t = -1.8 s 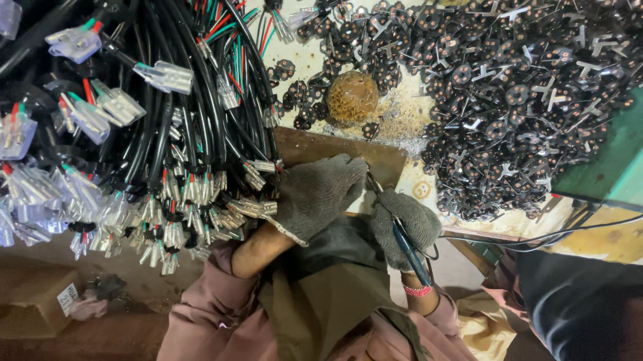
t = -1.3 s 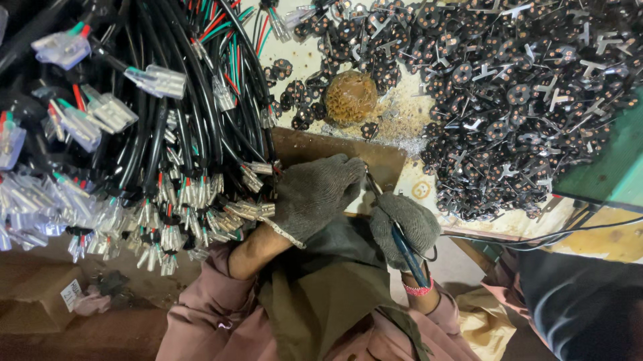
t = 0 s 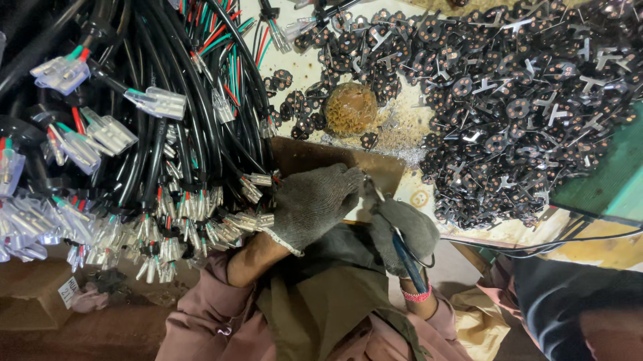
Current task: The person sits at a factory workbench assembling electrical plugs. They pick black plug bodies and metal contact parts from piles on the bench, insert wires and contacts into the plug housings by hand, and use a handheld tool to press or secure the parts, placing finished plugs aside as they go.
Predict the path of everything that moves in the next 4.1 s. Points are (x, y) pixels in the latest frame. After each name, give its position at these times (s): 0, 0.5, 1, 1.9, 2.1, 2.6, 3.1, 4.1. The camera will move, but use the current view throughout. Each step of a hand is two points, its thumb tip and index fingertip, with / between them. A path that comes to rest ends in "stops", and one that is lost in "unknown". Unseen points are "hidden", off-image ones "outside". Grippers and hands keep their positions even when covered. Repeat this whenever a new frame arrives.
blue-handled soldering iron: (398, 241) (449, 256) (420, 224) (375, 240) (374, 235) (395, 231) (403, 225) (404, 224)
black cable with red and green wires: hidden hidden hidden (359, 179) (359, 177) (359, 195) stops
round black contact disc: hidden (356, 179) (364, 182) (366, 176) (364, 174) (364, 172) (364, 166) (366, 180)
left hand: (355, 194)/(352, 188) (345, 193)/(343, 192) (356, 195)/(352, 190) (361, 182)/(352, 180) (358, 183)/(352, 178) (362, 190)/(352, 182) (348, 197)/(352, 184) (346, 211)/(354, 198)
right hand: (371, 221)/(380, 210) (441, 216)/(440, 211) (405, 200)/(406, 198) (353, 218)/(368, 208) (350, 219)/(367, 208) (363, 211)/(388, 202) (363, 215)/(400, 196) (374, 200)/(400, 194)

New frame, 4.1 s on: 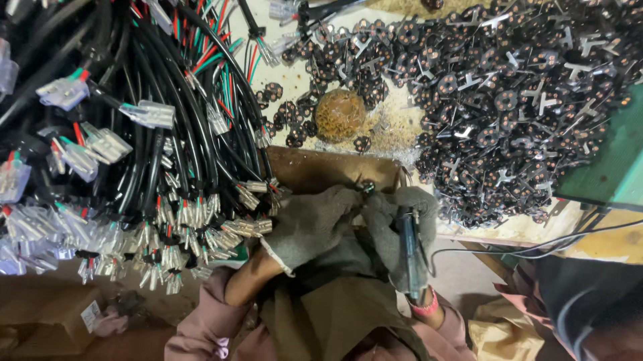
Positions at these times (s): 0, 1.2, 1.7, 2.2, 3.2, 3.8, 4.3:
blue-handled soldering iron: (409, 229) (421, 233) (391, 227) (394, 225) (412, 229) (399, 244) (401, 242)
black cable with red and green wires: (360, 199) hidden (357, 216) (368, 201) hidden (358, 186) hidden
left hand: (349, 218)/(355, 204) (310, 158)/(305, 139) (350, 222)/(351, 211) (355, 210)/(358, 196) (350, 188)/(346, 191) (353, 201)/(350, 192) (356, 188)/(350, 190)
right hand: (377, 206)/(402, 198) (404, 211)/(410, 202) (368, 213)/(377, 191) (367, 208)/(386, 191) (371, 215)/(384, 201) (376, 227)/(383, 216) (378, 226)/(386, 214)

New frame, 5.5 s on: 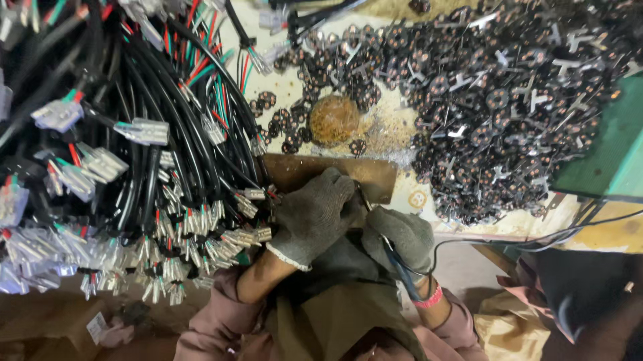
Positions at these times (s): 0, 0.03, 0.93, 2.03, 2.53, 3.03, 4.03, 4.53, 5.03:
blue-handled soldering iron: (390, 251) (388, 251) (391, 248) (441, 272) (427, 264) (400, 222) (401, 215) (351, 199) (352, 197)
left hand: (353, 200)/(348, 195) (353, 199)/(349, 195) (351, 205)/(348, 195) (356, 199)/(354, 194) (357, 206)/(354, 195) (363, 218)/(355, 198) (401, 238)/(378, 237) (354, 221)/(336, 231) (356, 222)/(336, 233)
right hand: (365, 233)/(373, 220) (364, 234)/(373, 221) (365, 233)/(375, 220) (387, 210)/(397, 205) (400, 216)/(411, 209) (374, 195)/(385, 184) (383, 206)/(402, 186) (615, 288)/(601, 248) outside

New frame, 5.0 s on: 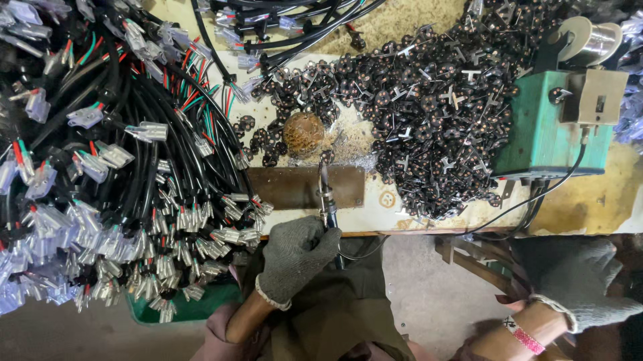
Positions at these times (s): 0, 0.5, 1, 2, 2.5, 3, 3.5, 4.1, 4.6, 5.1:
blue-handled soldering iron: (330, 211) (330, 210) (329, 212) (329, 212) (328, 212) (327, 211) (322, 217) (319, 214) (316, 211) (307, 197)
left hand: (335, 232)/(318, 245) (336, 232)/(320, 244) (335, 230)/(319, 243) (336, 231)/(319, 244) (335, 230)/(318, 243) (334, 231)/(315, 243) (330, 234)/(314, 245) (326, 230)/(312, 239) (324, 229)/(312, 239) (315, 214)/(310, 220)
right hand: outside/(639, 244) (620, 239)/(631, 238) (622, 248)/(620, 261) (614, 241)/(606, 259) (610, 251)/(599, 268) (614, 259)/(623, 252) (496, 232)/(445, 215) (470, 189)/(397, 181) (491, 187)/(376, 185) (348, 325)/(311, 269)

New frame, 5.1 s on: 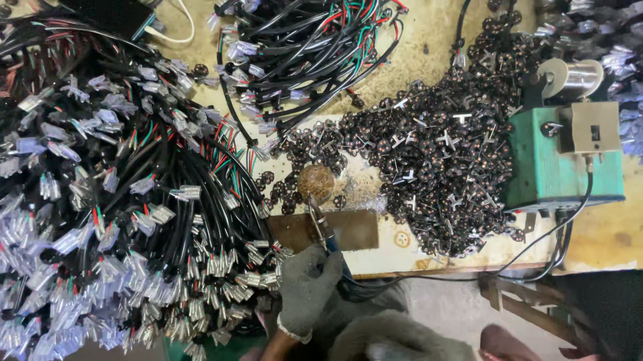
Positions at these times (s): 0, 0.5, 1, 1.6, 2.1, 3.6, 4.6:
blue-handled soldering iron: (329, 242) (403, 282) (415, 275) (416, 275) (419, 280) (460, 285) (392, 257)
black cable with red and green wires: hidden hidden hidden hidden hidden (382, 302) (335, 262)
left hand: (337, 258)/(333, 264) (406, 314)/(389, 320) outside outside (319, 288)/(314, 244) (339, 333)/(344, 313) (332, 269)/(332, 262)
right hand: outside/(333, 314) (407, 252)/(380, 252) (399, 268)/(398, 254) (399, 262)/(395, 248) (397, 268)/(383, 257) (420, 265)/(409, 266) (372, 245)/(373, 228)

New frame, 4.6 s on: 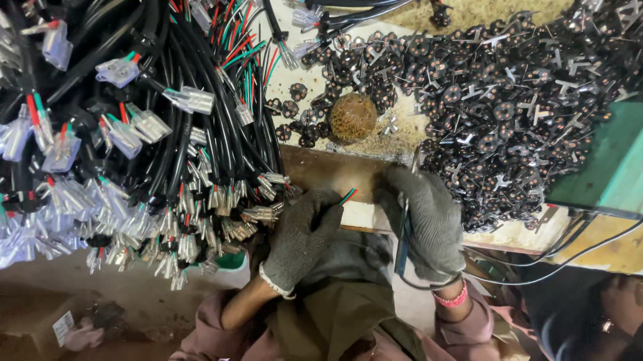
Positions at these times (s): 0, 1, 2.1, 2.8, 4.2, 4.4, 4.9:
blue-handled soldering iron: (406, 216) (406, 236) (411, 235) (408, 231) (415, 244) (422, 244) (427, 240)
black cable with red and green wires: (340, 204) (357, 222) (353, 215) (354, 221) (357, 227) (366, 229) (373, 221)
left hand: (335, 210)/(336, 203) (350, 234)/(350, 218) (345, 221)/(351, 216) (348, 228)/(353, 223) (345, 231)/(347, 223) (356, 240)/(357, 233) (369, 227)/(368, 223)
right hand: (386, 196)/(395, 180) (367, 232)/(387, 207) (372, 232)/(395, 211) (366, 225)/(380, 205) (371, 236)/(409, 207) (374, 232)/(398, 215) (381, 226)/(399, 212)

